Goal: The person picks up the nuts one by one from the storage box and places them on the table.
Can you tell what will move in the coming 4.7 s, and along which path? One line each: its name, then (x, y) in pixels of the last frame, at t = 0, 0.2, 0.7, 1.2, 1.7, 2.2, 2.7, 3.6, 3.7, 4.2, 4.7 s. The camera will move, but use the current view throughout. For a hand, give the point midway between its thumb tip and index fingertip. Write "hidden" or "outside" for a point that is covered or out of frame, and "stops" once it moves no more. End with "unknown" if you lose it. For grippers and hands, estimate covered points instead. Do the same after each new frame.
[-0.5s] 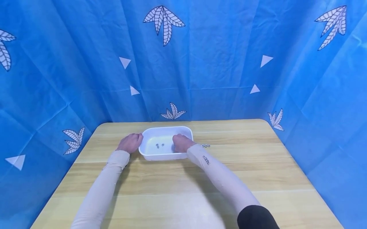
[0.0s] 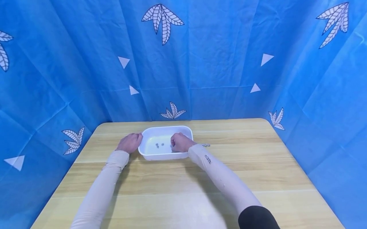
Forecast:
right hand: (170, 149) (169, 149) (168, 149) (166, 145) (168, 144) (172, 142) (171, 144) stops

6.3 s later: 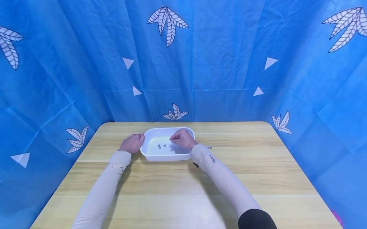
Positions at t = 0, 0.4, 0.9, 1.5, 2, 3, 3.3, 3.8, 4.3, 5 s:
small metal nut: (170, 140) (172, 140) (173, 140) (176, 139) (179, 139) (197, 137) (205, 140) (211, 145) stops
right hand: (168, 141) (169, 139) (170, 137) (173, 135) (176, 136) (195, 134) (203, 137) (210, 142) stops

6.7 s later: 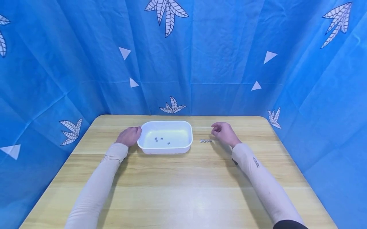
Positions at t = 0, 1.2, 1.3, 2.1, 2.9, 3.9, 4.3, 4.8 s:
right hand: (209, 130) (174, 132) (172, 134) (166, 142) (165, 144) (164, 139) (163, 138) (162, 137)

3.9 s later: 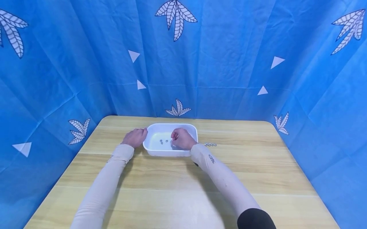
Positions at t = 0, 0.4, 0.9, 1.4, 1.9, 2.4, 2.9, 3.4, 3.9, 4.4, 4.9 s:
small metal nut: (171, 140) (170, 139) (171, 139) (172, 138) (174, 137) (177, 137) (181, 136) (190, 135) (202, 135) (211, 140) (207, 145)
right hand: (169, 141) (168, 140) (168, 139) (169, 137) (171, 137) (174, 136) (178, 135) (187, 133) (200, 134) (209, 140) (205, 147)

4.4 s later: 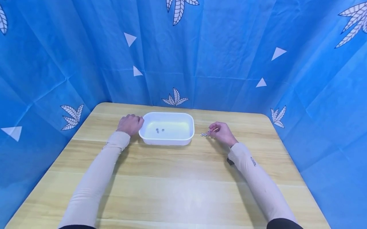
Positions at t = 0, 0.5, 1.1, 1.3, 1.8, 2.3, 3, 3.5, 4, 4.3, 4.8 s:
small metal nut: (208, 132) (203, 137) stops
right hand: (206, 131) (202, 138) (200, 140) (200, 139) (199, 138) (199, 138) (200, 137) (203, 133) (194, 123) (180, 124) (168, 130)

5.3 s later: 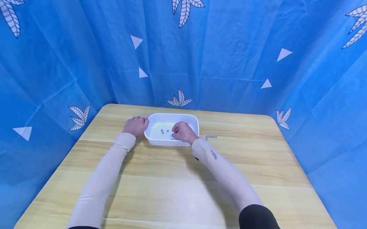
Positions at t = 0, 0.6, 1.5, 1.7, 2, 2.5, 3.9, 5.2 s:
right hand: (170, 134) (166, 134) (160, 134) (160, 135) (161, 136) (163, 135) (161, 133) (163, 126)

